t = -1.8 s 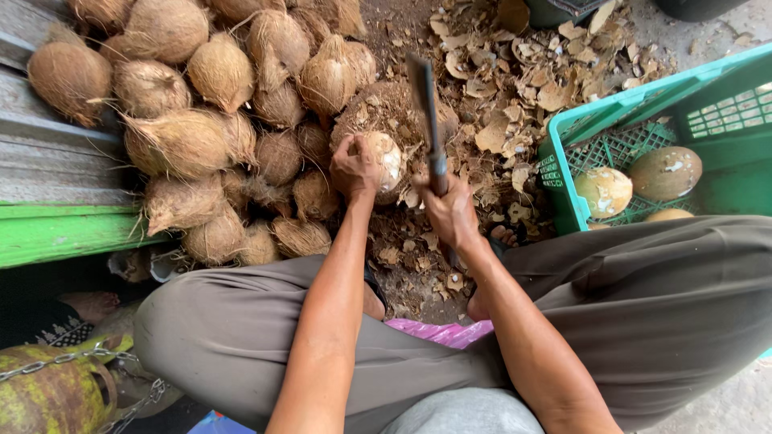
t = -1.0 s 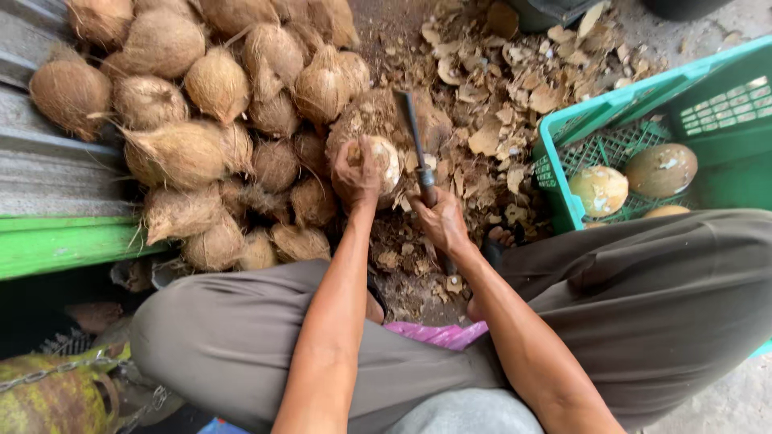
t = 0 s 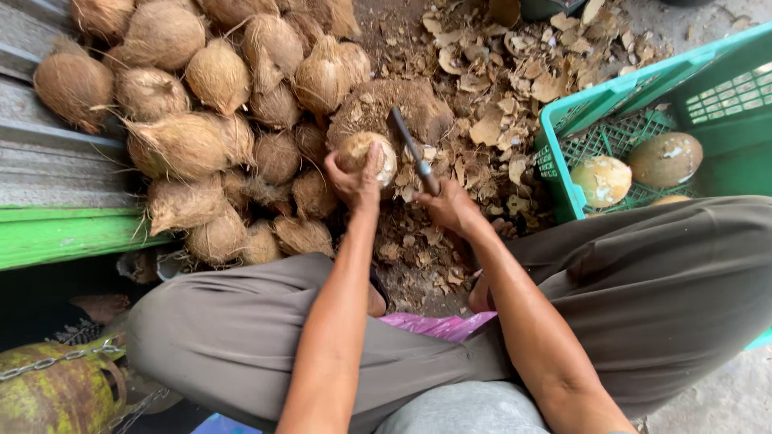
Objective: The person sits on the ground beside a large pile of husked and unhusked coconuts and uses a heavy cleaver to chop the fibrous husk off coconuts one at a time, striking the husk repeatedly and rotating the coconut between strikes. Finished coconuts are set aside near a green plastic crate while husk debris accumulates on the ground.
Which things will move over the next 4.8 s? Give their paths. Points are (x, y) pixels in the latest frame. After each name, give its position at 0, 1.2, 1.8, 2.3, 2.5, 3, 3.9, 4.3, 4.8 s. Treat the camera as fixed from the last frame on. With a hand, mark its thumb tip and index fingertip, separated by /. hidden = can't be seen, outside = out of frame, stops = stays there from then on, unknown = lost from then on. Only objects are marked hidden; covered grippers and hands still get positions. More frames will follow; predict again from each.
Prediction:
cleaver with wooden handle: (422, 166) (436, 144) (414, 171) (418, 177) (422, 165) (412, 170) (414, 164) (411, 171) (435, 160)
left hand: (371, 145)/(336, 149) (352, 123)/(356, 140) (355, 123)/(355, 146) (346, 132)/(352, 142) (340, 132)/(343, 131) (354, 128)/(362, 139) stops
right hand: (416, 196)/(428, 207) (412, 172)/(423, 196) (408, 197)/(416, 209) (405, 200)/(419, 213) (406, 189)/(419, 202) (398, 196)/(417, 208) (401, 183)/(416, 201) (405, 188)/(421, 204) (423, 187)/(430, 197)

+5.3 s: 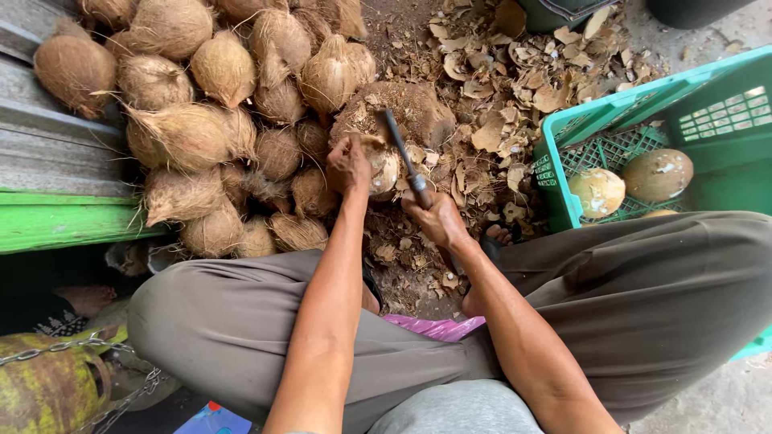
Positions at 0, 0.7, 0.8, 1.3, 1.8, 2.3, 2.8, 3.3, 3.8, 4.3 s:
cleaver with wooden handle: (415, 180) (406, 174) (414, 182) (431, 166) (428, 170) (429, 171) (438, 168) (412, 178) (437, 147) (436, 162)
left hand: (353, 129)/(362, 144) (355, 135)/(363, 140) (358, 127)/(363, 141) (364, 121)/(359, 137) (364, 135)/(352, 146) (366, 137)/(361, 149) (362, 129)/(358, 143) (363, 133)/(353, 138) (374, 137)/(367, 144) (371, 134)/(364, 141)
right hand: (408, 202)/(420, 215) (406, 193)/(416, 205) (419, 199)/(421, 209) (417, 191)/(430, 205) (413, 188)/(429, 208) (417, 194)/(431, 208) (421, 194)/(428, 206) (407, 212)/(422, 222) (419, 186)/(429, 199) (418, 196)/(434, 205)

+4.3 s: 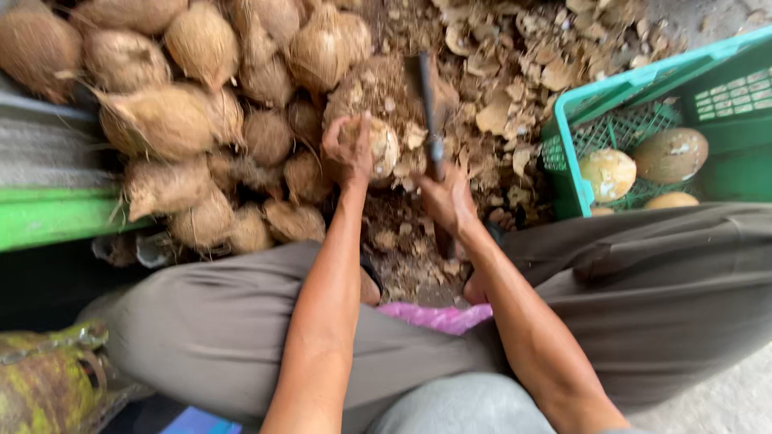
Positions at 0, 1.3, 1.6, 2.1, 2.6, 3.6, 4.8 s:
cleaver with wooden handle: (435, 146) (410, 170) (413, 167) (427, 169) (416, 163) (425, 169) (426, 160)
left hand: (366, 116)/(359, 124) (347, 115)/(342, 139) (355, 118)/(342, 141) (358, 107)/(339, 114) (360, 111)/(347, 122) (369, 118)/(342, 124) (352, 102)/(361, 121)
right hand: (417, 183)/(434, 192) (407, 193)/(417, 205) (411, 181)/(423, 199) (437, 187)/(439, 198) (411, 181)/(418, 197) (416, 198)/(436, 196) (419, 183)/(427, 196)

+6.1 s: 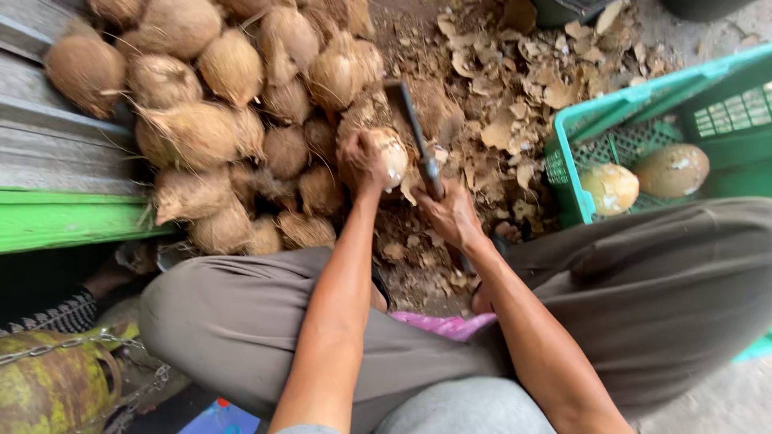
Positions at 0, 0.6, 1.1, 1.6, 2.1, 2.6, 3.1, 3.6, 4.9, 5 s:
cleaver with wooden handle: (428, 164) (437, 170) (423, 177) (437, 163) (439, 162) (440, 169) (428, 185) (430, 181) (437, 173) (428, 176)
left hand: (373, 125)/(372, 124) (364, 131)/(369, 142) (383, 149)/(370, 138) (367, 133)/(374, 141) (366, 134)/(373, 144) (384, 132)/(366, 138) (363, 131)/(370, 144) (368, 131)/(370, 142) (364, 132)/(372, 148) (368, 123)/(372, 134)
right hand: (416, 191)/(432, 208) (423, 183)/(439, 204) (416, 202)/(432, 217) (423, 181)/(437, 197) (426, 180)/(434, 198) (429, 198)/(439, 203) (423, 212)/(429, 213) (433, 207)/(438, 217) (421, 192)/(432, 206) (416, 204)/(436, 219)

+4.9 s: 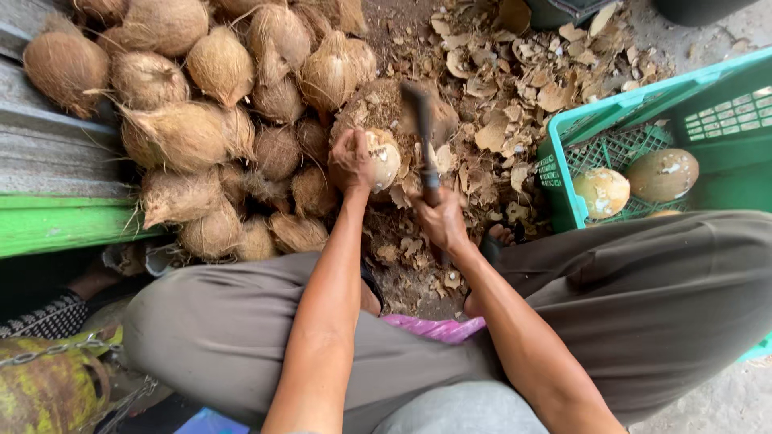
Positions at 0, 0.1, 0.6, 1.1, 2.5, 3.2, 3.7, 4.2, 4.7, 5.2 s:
cleaver with wooden handle: (429, 172) (420, 175) (425, 165) (433, 163) (417, 169) (423, 166) (435, 157) (422, 176) (423, 172) (423, 164)

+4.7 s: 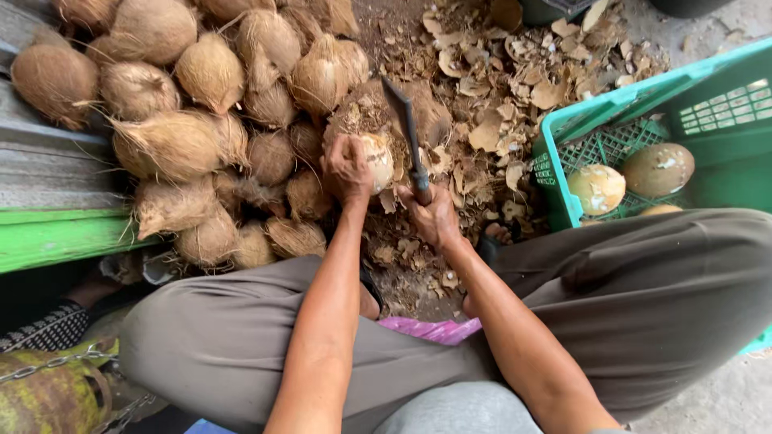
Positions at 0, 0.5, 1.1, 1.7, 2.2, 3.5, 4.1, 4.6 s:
cleaver with wooden handle: (419, 174) (418, 165) (412, 171) (412, 171) (414, 179) (428, 154) (426, 172) (411, 184)
left hand: (354, 135)/(356, 147) (359, 135)/(355, 142) (357, 136)/(355, 143) (378, 138)/(348, 130) (352, 134)/(345, 143) (361, 137)/(353, 140) stops
right hand: (402, 193)/(417, 210) (412, 197)/(422, 207) (407, 205)/(414, 214) (404, 205)/(415, 216) (406, 200)/(414, 212) (415, 186)/(424, 202) (416, 191)/(421, 201) (413, 214)/(418, 220)

